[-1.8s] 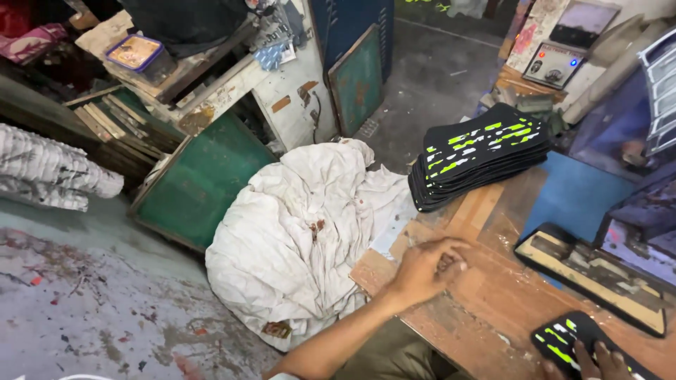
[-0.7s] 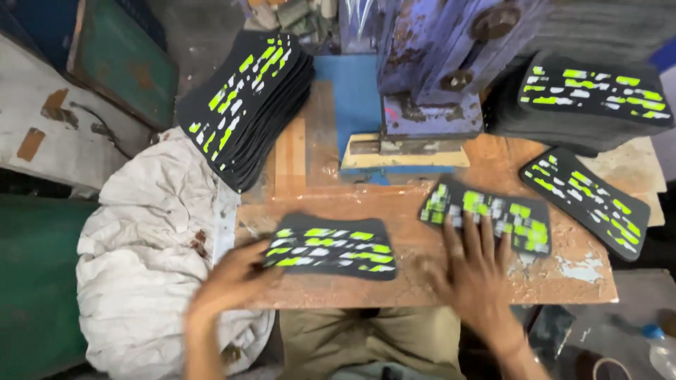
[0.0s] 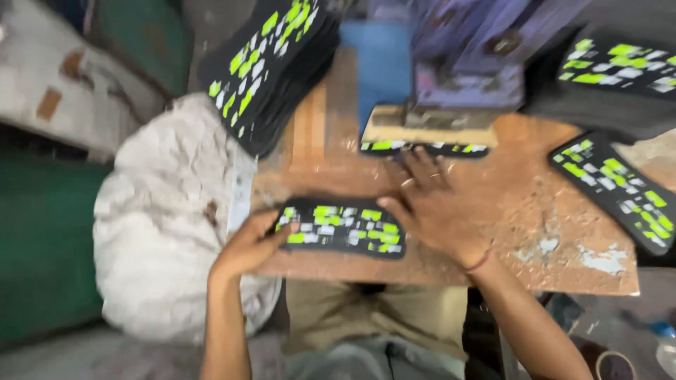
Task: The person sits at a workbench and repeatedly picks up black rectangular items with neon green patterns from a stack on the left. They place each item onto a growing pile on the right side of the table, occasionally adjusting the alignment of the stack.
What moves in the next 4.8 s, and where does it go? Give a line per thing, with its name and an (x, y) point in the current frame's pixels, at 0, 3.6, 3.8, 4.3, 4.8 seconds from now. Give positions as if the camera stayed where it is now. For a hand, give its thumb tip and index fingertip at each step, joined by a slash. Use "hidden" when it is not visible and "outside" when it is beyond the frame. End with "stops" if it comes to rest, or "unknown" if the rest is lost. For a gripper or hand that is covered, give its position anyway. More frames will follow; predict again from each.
black panel with neon green print: (340, 228) (265, 63) stops
right hand: (382, 203)/(391, 160) (420, 214)/(423, 189) (419, 214)/(423, 188) (413, 224)/(416, 203) (407, 241)/(409, 220)

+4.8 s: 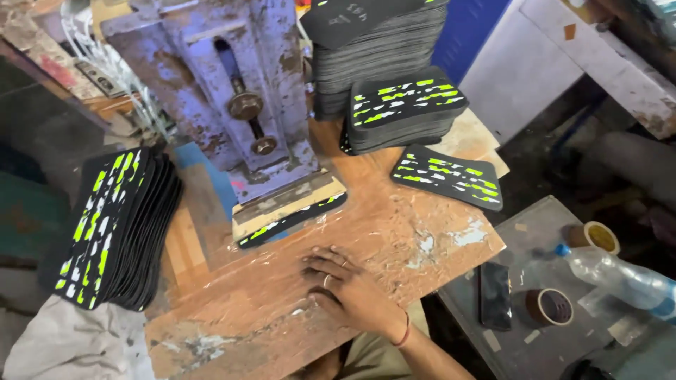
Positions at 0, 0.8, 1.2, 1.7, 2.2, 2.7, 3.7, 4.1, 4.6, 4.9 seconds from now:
black panel with neon green print: (293, 218) (293, 218) (293, 218) (293, 218) (293, 218) (299, 213) (252, 308) (237, 302) (101, 208) (101, 208)
black panel with neon green print: (448, 176) (448, 176) (448, 176) (352, 247) (344, 241) (347, 242) (301, 204) stops
black panel with neon green print: hidden hidden hidden (459, 174) (459, 174) (459, 174) (459, 174) (459, 174) (378, 249) (360, 236)
left hand: (349, 376)/(345, 361) (242, 296)/(241, 299) (253, 307)/(251, 299) (257, 302)/(252, 296) (247, 257)/(214, 233) (265, 246)/(256, 225) (215, 336)/(218, 335) (188, 335)/(183, 348) (66, 299)/outside (245, 298)/(229, 277)
right hand: (312, 298)/(307, 277) (325, 298)/(315, 269) (412, 218)/(416, 187) (343, 284)/(340, 253) (331, 279)/(327, 251) (334, 312)/(330, 267) (312, 304)/(301, 261) (362, 279)/(358, 245) (346, 298)/(348, 257) (334, 286)/(332, 251)

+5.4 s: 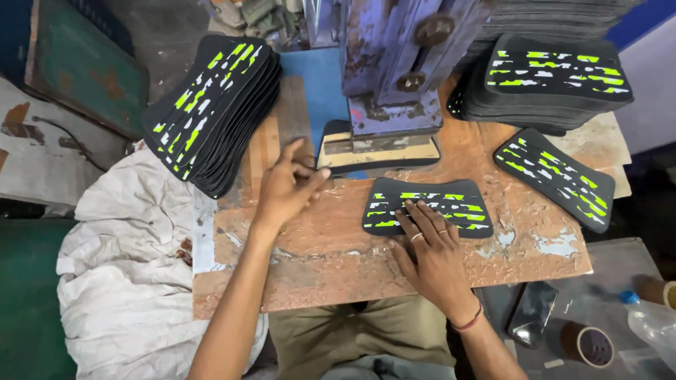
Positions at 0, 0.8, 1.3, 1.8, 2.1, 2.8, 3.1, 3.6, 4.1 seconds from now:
black panel with neon green print: (379, 156) (308, 242) (306, 241) (283, 234) (198, 84) (209, 98) stops
black panel with neon green print: (427, 209) (382, 163) (379, 160) (379, 160) (379, 160) (379, 160) (381, 160) (287, 238) (302, 243)
black panel with neon green print: (555, 178) (555, 178) (555, 178) (555, 178) (493, 212) (436, 205) (436, 209) (447, 179) (379, 165)
left hand: (325, 174)/(303, 141) (274, 256)/(272, 259) (272, 256)/(274, 249) (235, 248)/(225, 256) (164, 132)/(145, 120) (299, 207)/(280, 175) (332, 173)/(312, 135) (248, 268)/(250, 252) (260, 255)/(260, 255)
right hand: (393, 245)/(400, 213) (349, 215)/(357, 168) (365, 260)/(368, 212) (427, 245)/(437, 207) (449, 243)/(461, 217) (402, 243)/(412, 211) (402, 245)/(411, 214) (395, 235)/(417, 187) (339, 222)/(346, 175)

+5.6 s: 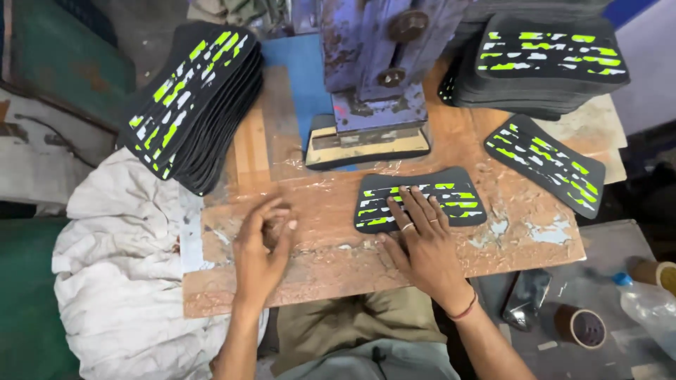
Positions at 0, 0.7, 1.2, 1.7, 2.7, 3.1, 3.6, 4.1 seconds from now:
black panel with neon green print: (368, 152) (368, 150) (297, 241) (288, 241) (183, 92) stops
black panel with neon green print: (419, 201) (419, 198) (381, 143) (367, 149) (367, 149) (367, 149) (371, 146) (274, 243)
black panel with neon green print: (545, 165) (545, 165) (545, 165) (545, 165) (433, 228) (409, 197) (409, 199) (433, 164)
left hand: (291, 223)/(278, 200) (319, 169)/(314, 139) (257, 257)/(251, 261) (255, 260)/(257, 256) (155, 177)/(101, 158) (289, 219)/(278, 198) (319, 163)/(299, 127) (234, 274)/(235, 258)
right hand: (381, 239)/(390, 201) (385, 243)/(393, 205) (347, 199)/(357, 151) (353, 249)/(354, 203) (401, 255)/(411, 220) (379, 235)/(384, 200) (380, 236)/(384, 201) (386, 224)/(404, 174)

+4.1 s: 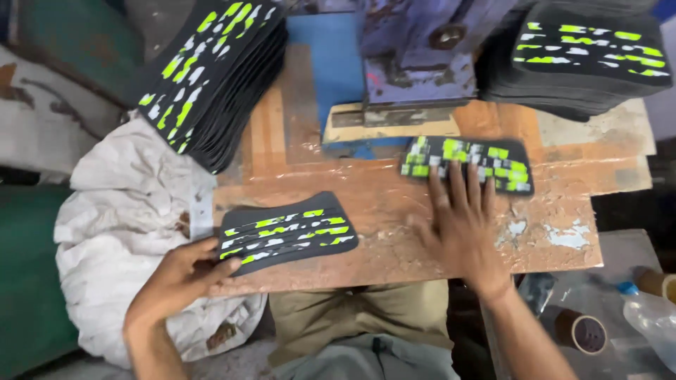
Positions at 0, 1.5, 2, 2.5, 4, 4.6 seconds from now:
black panel with neon green print: (287, 232) (172, 86) (192, 53) (192, 53) (192, 53) hidden
black panel with neon green print: (467, 165) (378, 139) (378, 139) (378, 139) (331, 212) (186, 57)
stack of black printed panels: (587, 58) (548, 67) hidden hidden (581, 151) (591, 151)
black panel with neon green print: hidden hidden hidden hidden (588, 132) (437, 200)
left hand: (243, 260)/(245, 245) (151, 130)/(129, 114) (287, 197)/(279, 178) (297, 182)/(281, 147) (286, 226)/(286, 226) (153, 107)/(144, 86)
right hand: (405, 223)/(429, 172) (625, 87)/(626, 95) unknown

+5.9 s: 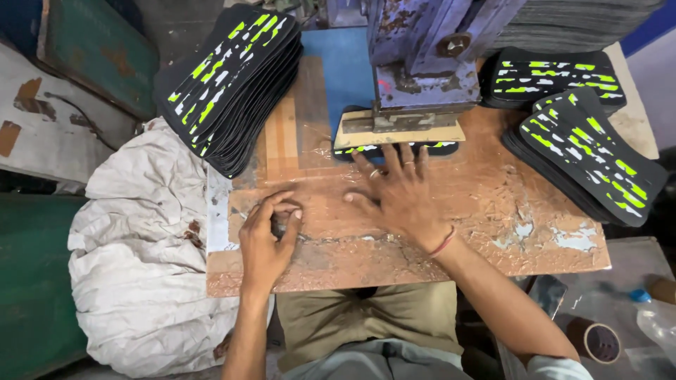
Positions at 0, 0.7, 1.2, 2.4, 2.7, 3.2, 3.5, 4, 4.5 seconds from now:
black panel with neon green print: (396, 149) (398, 148) (398, 149) (398, 149) (400, 146) (292, 231) (301, 227) (297, 229) (220, 99)
black panel with neon green print: (589, 155) (589, 155) (589, 155) (422, 212) (421, 210) (415, 168) (400, 150) stops
left hand: (297, 213)/(290, 194) (298, 215)/(291, 196) (297, 215)/(290, 198) (309, 187)/(292, 154) (343, 156)/(331, 123) (250, 263)/(253, 250) (266, 241)/(268, 237) (264, 244)/(265, 237) (194, 141)/(187, 132)
right hand: (348, 197)/(358, 151) (357, 211)/(363, 164) (386, 255)/(392, 214) (394, 234)/(406, 201) (393, 236)/(404, 201) (365, 239)/(379, 185) (341, 200)/(354, 150) (380, 255)/(387, 211) (533, 177)/(577, 144)

